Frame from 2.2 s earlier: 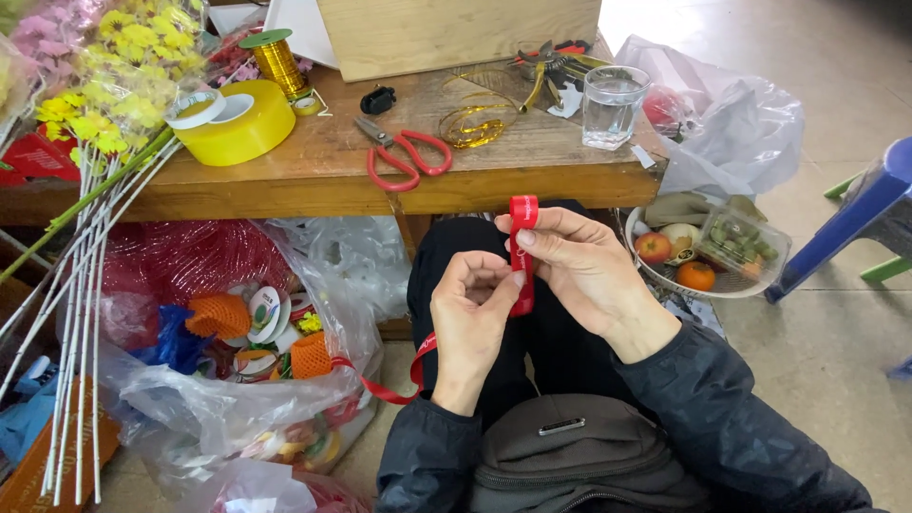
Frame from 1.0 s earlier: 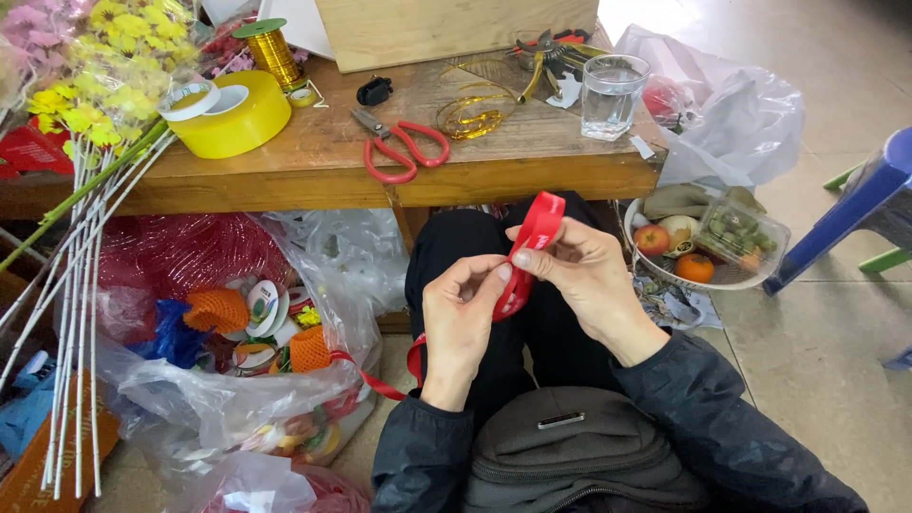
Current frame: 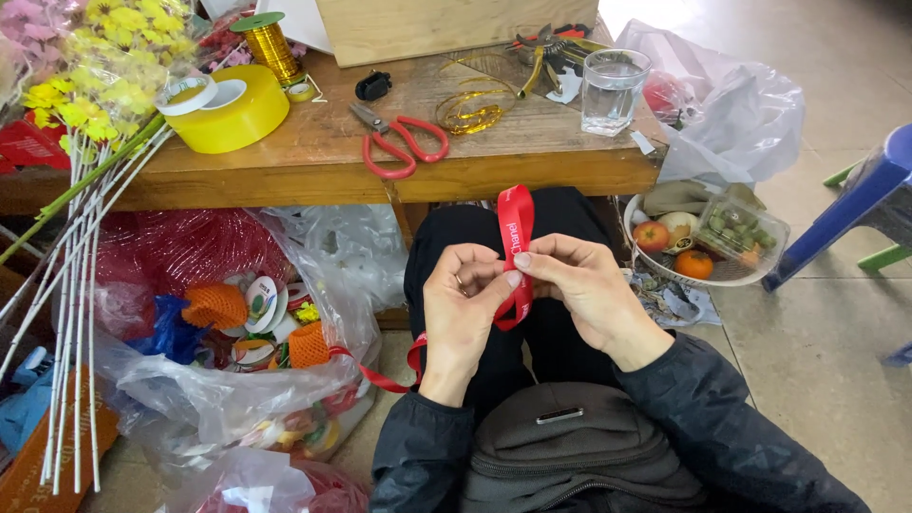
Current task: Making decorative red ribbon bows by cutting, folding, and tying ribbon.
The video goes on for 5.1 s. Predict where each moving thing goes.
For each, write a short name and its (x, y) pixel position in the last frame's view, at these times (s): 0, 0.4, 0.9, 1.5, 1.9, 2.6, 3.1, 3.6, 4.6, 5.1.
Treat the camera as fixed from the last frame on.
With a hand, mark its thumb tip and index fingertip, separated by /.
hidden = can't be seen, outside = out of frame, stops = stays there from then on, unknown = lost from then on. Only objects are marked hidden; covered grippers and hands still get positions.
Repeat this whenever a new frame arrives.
red printed ribbon: (516, 256) (517, 254) (514, 253) (509, 252) (510, 256) (549, 239) (581, 226) (469, 246) (476, 294) (500, 290)
left hand: (520, 273)/(500, 256) (518, 277)/(510, 258) (511, 277)/(512, 246) (509, 280)/(509, 251) (514, 282)/(514, 249) (499, 283)/(490, 246) (456, 276)/(472, 253) (379, 169)/(369, 179) (417, 269)/(419, 242) (457, 290)/(447, 277)
right hand: (512, 257)/(515, 259) (511, 261)/(516, 264) (508, 260)/(511, 253) (507, 265)/(508, 260) (511, 266)/(509, 266) (548, 236)/(547, 234) (598, 206)/(601, 215) (530, 279)/(517, 285) (482, 297)/(477, 300) (494, 287)/(491, 283)

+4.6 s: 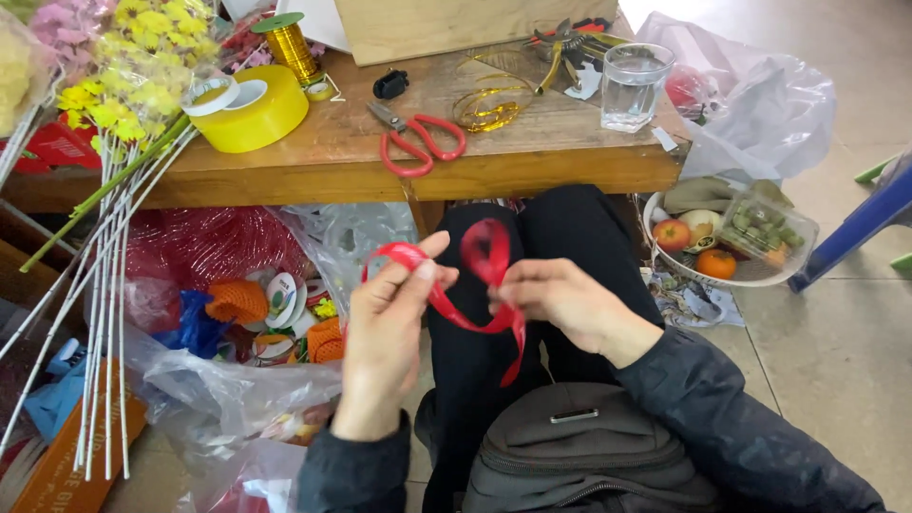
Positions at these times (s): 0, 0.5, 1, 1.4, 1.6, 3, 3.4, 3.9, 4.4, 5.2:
red printed ribbon: (492, 292) (516, 288) (509, 288) (510, 288) (512, 289) (526, 283) (509, 291) (506, 292) (540, 255) (601, 258)
left hand: (432, 266)/(435, 239) (472, 287)/(462, 275) (496, 313)/(485, 264) (503, 316)/(493, 267) (504, 315)/(492, 267) (479, 322)/(476, 286) (490, 318)/(481, 282) (497, 314)/(490, 277) (458, 300)/(453, 282) (418, 255)/(433, 231)
right hand: (498, 295)/(493, 298) (510, 285)/(507, 281) (507, 293)/(499, 290) (504, 292)/(494, 288) (504, 293)/(496, 284) (521, 296)/(509, 283) (506, 302)/(491, 288) (500, 298)/(489, 283) (531, 257)/(536, 245) (579, 274)/(580, 252)

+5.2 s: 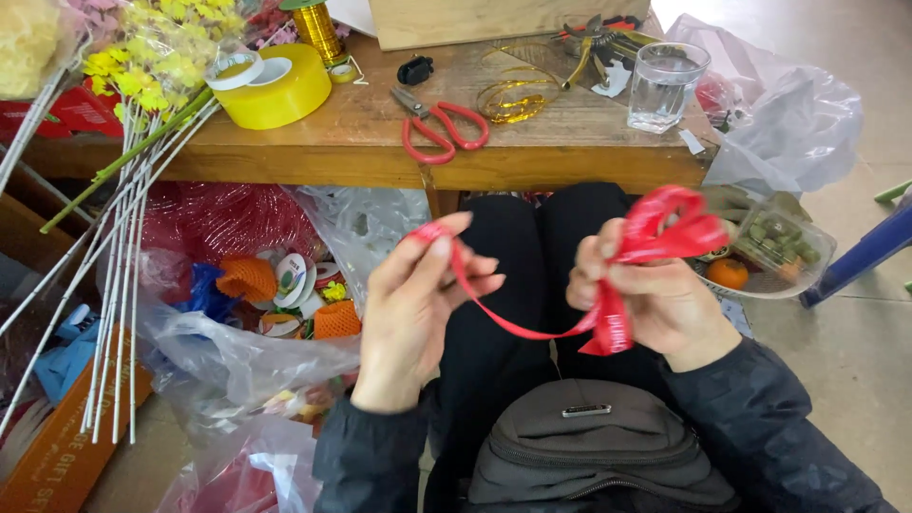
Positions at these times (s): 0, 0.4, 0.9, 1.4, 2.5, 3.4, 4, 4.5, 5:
red printed ribbon: (627, 259) (548, 281) (529, 290) (547, 303) (549, 289) (533, 303) (551, 285) (599, 256) (616, 252)
left hand: (441, 244)/(457, 221) (488, 273)/(481, 266) (512, 307)/(503, 269) (501, 301)/(495, 266) (497, 320)/(498, 289) (517, 324)/(511, 283) (495, 309)/(494, 278) (447, 308)/(462, 293) (388, 293)/(386, 293)
right hand: (603, 273)/(605, 252) (537, 293)/(530, 268) (525, 298)/(512, 282) (528, 298)/(532, 294) (547, 300)/(534, 275) (518, 311)/(511, 285) (541, 287)/(539, 272) (590, 259)/(592, 244) (617, 253)/(621, 237)

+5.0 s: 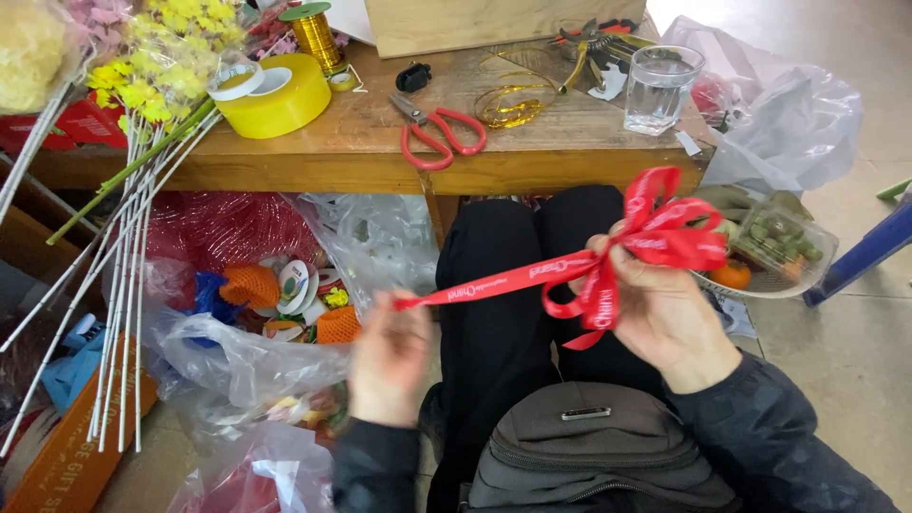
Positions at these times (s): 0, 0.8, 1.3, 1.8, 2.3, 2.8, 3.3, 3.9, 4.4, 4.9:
red printed ribbon: (613, 251) (618, 244) (577, 274) (637, 229) (614, 241) (574, 283) (535, 303) (526, 309) (525, 307) (532, 325)
left hand: (388, 295)/(386, 296) (471, 287)/(521, 270) (429, 270)/(424, 282) (308, 347)/(300, 334) (487, 307)/(547, 314) (436, 286)/(440, 273) (490, 318)/(488, 292) (508, 328)/(498, 288) (513, 326)/(504, 285) (474, 315)/(477, 286)
right hand: (613, 252)/(617, 236) (620, 241)/(621, 233) (577, 273)/(577, 256) (640, 225)/(632, 225) (614, 239)/(617, 226) (563, 290)/(558, 273) (528, 311)/(515, 305) (520, 315)/(500, 309) (519, 313)/(507, 304) (565, 295)/(541, 292)

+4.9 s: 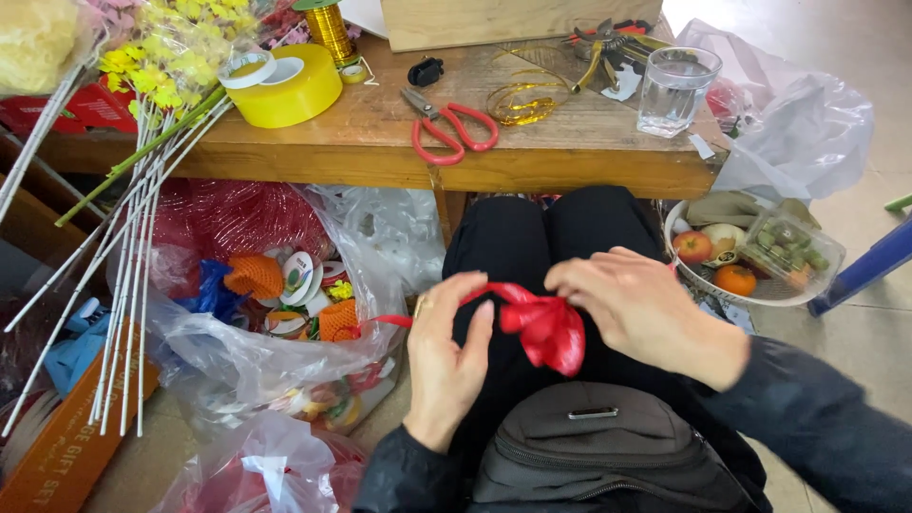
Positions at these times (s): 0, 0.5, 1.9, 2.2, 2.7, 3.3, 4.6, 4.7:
red printed ribbon: (544, 322) (638, 268) (539, 303) (539, 303) (546, 301) (581, 265) (530, 305) (530, 305)
left hand: (487, 309)/(491, 280) (455, 287)/(467, 275) (527, 333)/(514, 280) (526, 336)/(519, 284) (518, 330)/(522, 282) (464, 311)/(487, 301) (503, 313)/(495, 279) (506, 311)/(497, 274)
right hand: (578, 294)/(554, 289) (667, 287)/(631, 236) (526, 311)/(521, 284) (529, 307)/(527, 284) (535, 304)/(532, 281) (576, 262)/(576, 250) (520, 311)/(517, 289) (517, 309)/(514, 288)

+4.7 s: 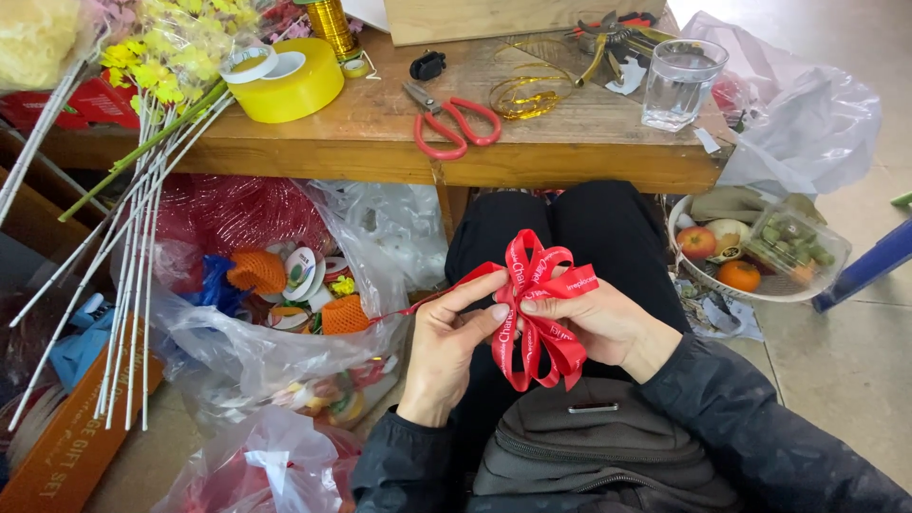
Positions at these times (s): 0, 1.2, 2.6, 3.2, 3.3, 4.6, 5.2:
red printed ribbon: (530, 302) (526, 292) (406, 292) (414, 297) (416, 295) (390, 322) (405, 336)
bunch of gold twist ties: (526, 98) (526, 98) (510, 98) (558, 10) (557, 12) (500, 121) (500, 121)
single gold twist tie: hidden hidden hidden hidden hidden (495, 314) (428, 323)
left hand: (506, 309)/(497, 272) (515, 298)/(505, 290) (399, 289)/(399, 292) (404, 294)/(403, 299) (406, 293)/(406, 299) (380, 323)/(380, 326) (400, 342)/(398, 340)
right hand: (517, 306)/(515, 285) (520, 293)/(525, 247) (547, 99)/(533, 88) outside outside (536, 235)/(529, 239) (483, 283)/(480, 288)

